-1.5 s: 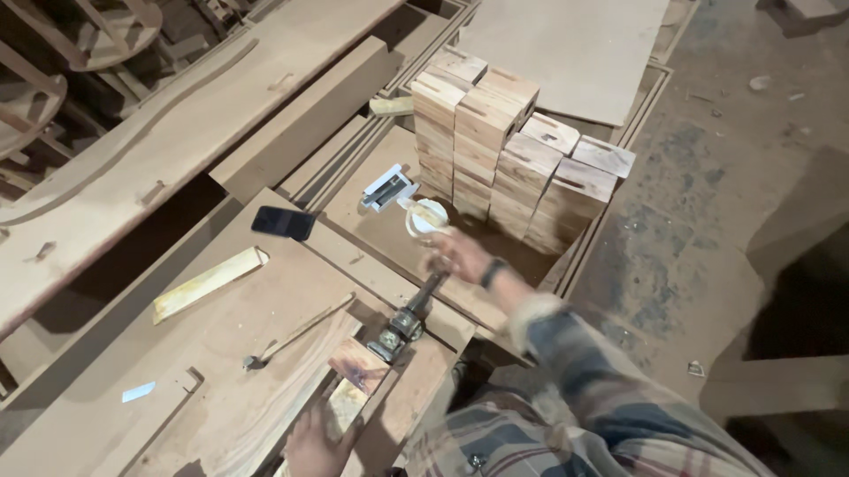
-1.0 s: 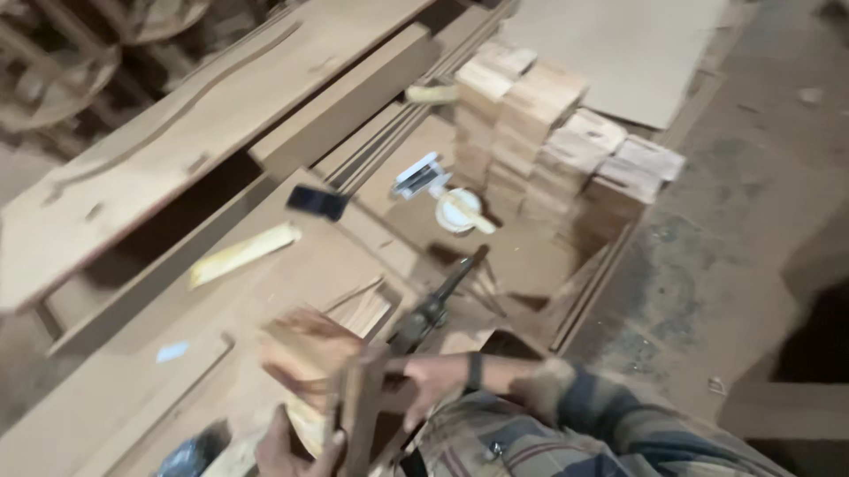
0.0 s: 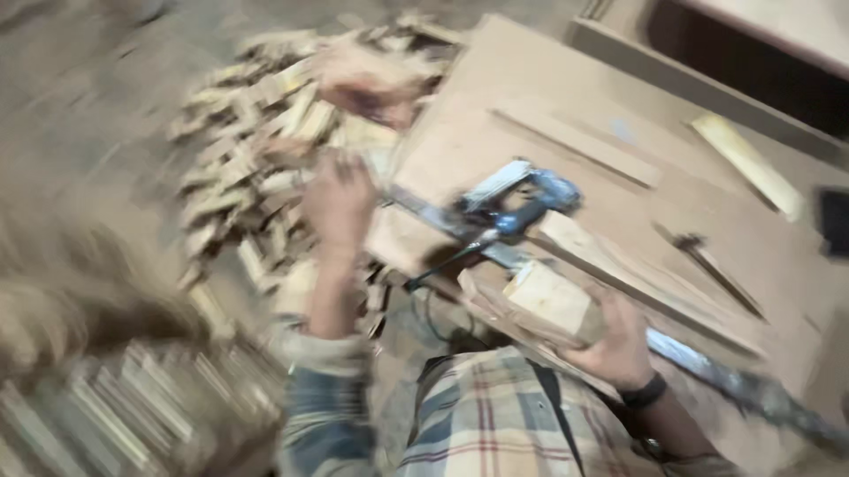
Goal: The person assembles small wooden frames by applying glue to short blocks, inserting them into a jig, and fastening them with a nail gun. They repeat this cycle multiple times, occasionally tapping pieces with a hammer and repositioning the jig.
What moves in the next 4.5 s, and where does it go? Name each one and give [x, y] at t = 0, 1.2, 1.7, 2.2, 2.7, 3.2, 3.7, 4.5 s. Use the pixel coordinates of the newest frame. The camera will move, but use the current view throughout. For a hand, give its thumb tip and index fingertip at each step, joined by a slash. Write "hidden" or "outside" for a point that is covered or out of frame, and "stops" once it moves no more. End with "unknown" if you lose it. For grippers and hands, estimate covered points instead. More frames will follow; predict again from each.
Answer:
assembled wooden rail with end blocks: [358, 126] [324, 164] stops
dark wooden plank with pale yellow edge: [553, 302] [651, 240] [666, 261] stops
short slotted wooden block: outside outside outside outside [600, 403] [612, 363] [608, 370] [608, 370]
short slotted wooden block: outside outside outside outside [624, 434] [644, 384] stops
left hand: [351, 155]/[345, 161] [528, 390]/[512, 374] unknown
right hand: [558, 341]/[588, 285] [698, 275]/[713, 244] outside outside [649, 441]/[602, 393] [612, 415]/[645, 380] outside outside

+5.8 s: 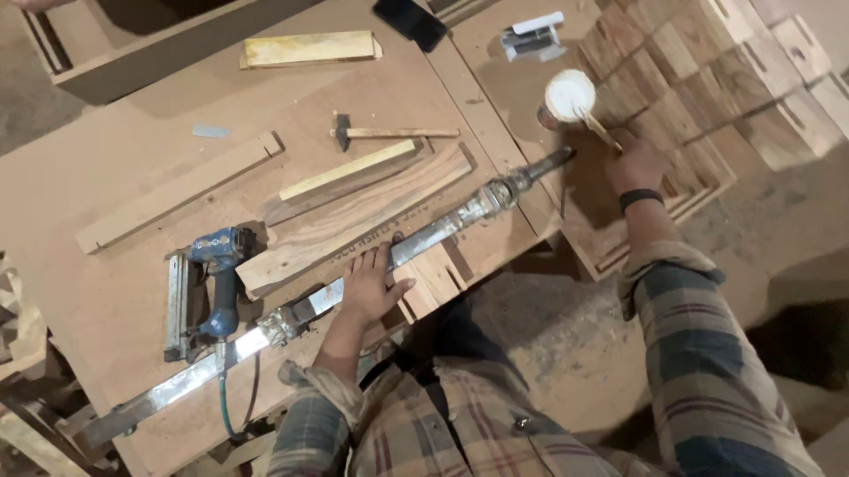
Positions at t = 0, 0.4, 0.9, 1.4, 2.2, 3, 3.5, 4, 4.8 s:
wooden glue spreader stick: [598, 129] [593, 123] [544, 253] [441, 337] [436, 339] [435, 338] [439, 357] [471, 307] [485, 320]
left hand: [415, 281]/[386, 238] [414, 284]/[387, 241] [413, 273]/[392, 231] [411, 276]/[394, 250] [413, 277]/[394, 252] [412, 278]/[393, 247] [408, 277]/[388, 247] [425, 276]/[398, 238] [424, 272]/[403, 234]
right hand: [610, 140]/[609, 124] [623, 121]/[610, 112] [567, 283]/[557, 264] [457, 366]/[453, 347] [455, 384]/[448, 356] [460, 388]/[453, 357] [458, 393]/[448, 369] [486, 334]/[484, 316] [493, 345]/[492, 323]

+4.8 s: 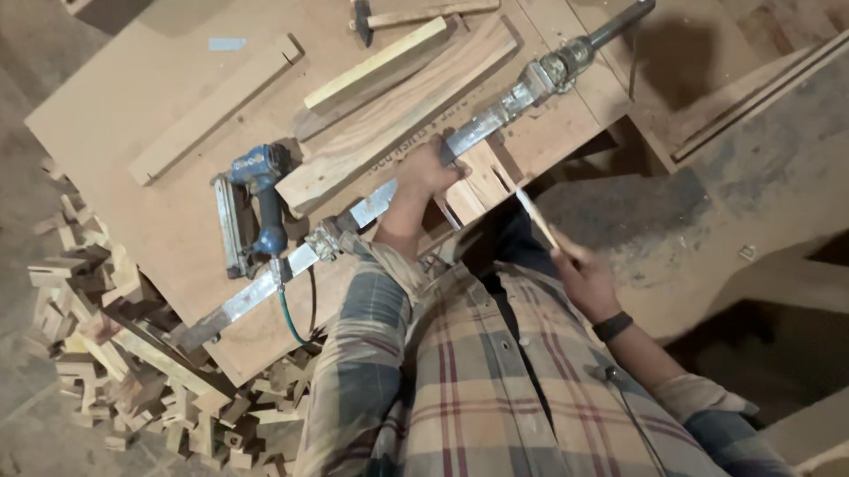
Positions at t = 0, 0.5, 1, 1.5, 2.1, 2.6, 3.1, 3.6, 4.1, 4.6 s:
wooden glue spreader stick: [539, 220] [529, 194] [529, 205] [531, 218] [526, 206] [520, 196] [535, 202] [681, 46] outside outside
left hand: [469, 173]/[444, 133] [472, 169]/[448, 128] [473, 169]/[448, 129] [470, 168]/[452, 130] [473, 168]/[446, 132] [473, 169]/[448, 131] [472, 169]/[449, 130] [625, 252]/[677, 240] outside [573, 85]/[569, 41]
right hand: [548, 244]/[546, 222] [551, 229]/[546, 207] [546, 236]/[540, 210] [549, 251]/[543, 217] [538, 227]/[522, 227] [534, 221]/[528, 235] [550, 238]/[551, 209] [682, 89]/[693, 63] outside outside

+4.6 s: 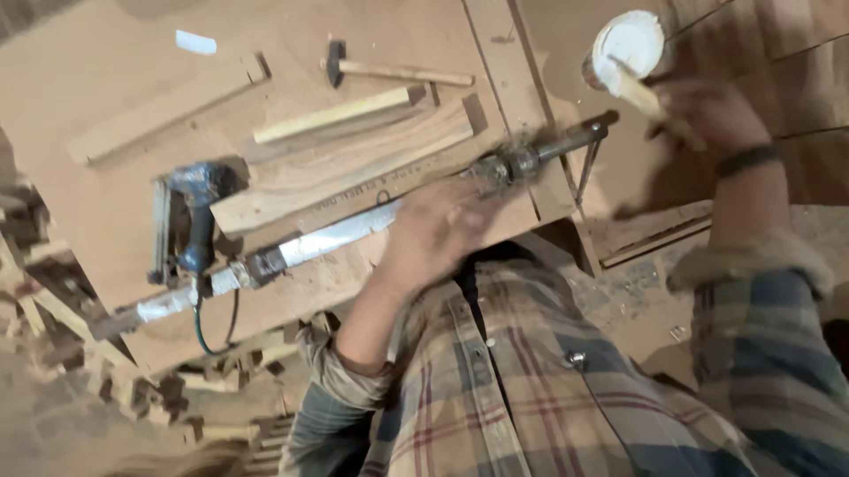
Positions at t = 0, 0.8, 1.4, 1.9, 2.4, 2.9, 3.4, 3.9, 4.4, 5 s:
wooden glue spreader stick: [643, 99] [452, 286] [459, 298] [446, 282] [456, 288] [450, 288] [452, 287] [457, 297] [470, 324] [446, 284]
left hand: [478, 224]/[482, 187] [424, 232]/[410, 183] [425, 230]/[407, 185] [426, 228]/[409, 182] [425, 228]/[406, 184] [425, 230]/[405, 186] [425, 229]/[406, 189] [426, 227]/[408, 182] [423, 229]/[403, 188] [422, 228]/[401, 186]
right hand: [663, 105]/[649, 105] [471, 318]/[471, 298] [465, 318]/[469, 299] [462, 314]/[463, 293] [474, 314]/[474, 295] [467, 303]/[466, 286] [474, 305]/[471, 287] [463, 314]/[467, 293] [483, 325]/[478, 309] [465, 315]/[464, 297]

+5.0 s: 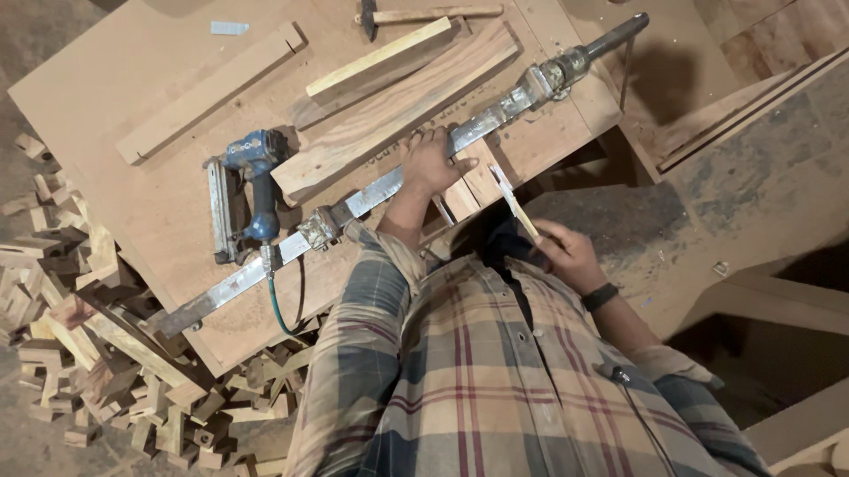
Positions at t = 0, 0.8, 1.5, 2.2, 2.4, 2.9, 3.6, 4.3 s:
wooden glue spreader stick: [516, 208] [486, 234] [473, 226] [469, 231] [499, 222] outside outside outside
left hand: [477, 164]/[446, 130] [455, 174]/[436, 134] [449, 174]/[432, 137] [449, 177]/[431, 137] [447, 179]/[427, 145] [450, 162]/[423, 140] [455, 169]/[420, 142] [460, 171]/[422, 154]
right hand: [539, 240]/[531, 226] [505, 256]/[495, 244] [486, 253]/[477, 234] [481, 266]/[474, 240] [510, 254]/[509, 229] [672, 26]/outside outside outside

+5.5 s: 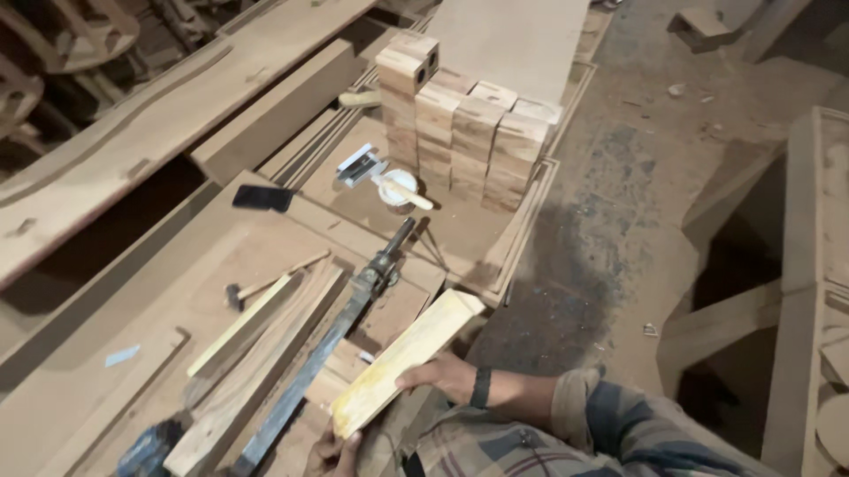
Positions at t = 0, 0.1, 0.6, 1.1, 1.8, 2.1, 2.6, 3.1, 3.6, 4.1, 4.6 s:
short slotted wooden block: [328, 390] [328, 390] [328, 390] [319, 394] [333, 424] [307, 420] [307, 420] [307, 420] [334, 411] [341, 416] [341, 414]
short slotted wooden block: [349, 362] [349, 362] [349, 362] [349, 362] [349, 362] [349, 362] [349, 362] [349, 362] [349, 362] [355, 373] [303, 328]
yellow wooden rail with tenons: [405, 360] [408, 363] [392, 349] [337, 368] [304, 401] [297, 441] [295, 442] [326, 430] [347, 383] [336, 402] [336, 399]
left hand: [358, 427]/[352, 420] [356, 435]/[346, 433] [372, 443]/[365, 448] [355, 415]/[342, 422] [361, 418]/[280, 406] [361, 403]/[327, 384] [379, 413]/[358, 390] [365, 395]/[321, 378] [362, 430]/[313, 410] [355, 441]/[312, 415] [354, 437]/[338, 445]
right hand: [404, 375]/[393, 347] [398, 389]/[386, 367] [371, 385]/[355, 357] [332, 414]/[319, 396] [292, 448]/[237, 404] outside outside/[276, 473] [248, 457]/[259, 454] [366, 337]/[347, 325] [381, 395]/[338, 349] [323, 362]/[300, 305]

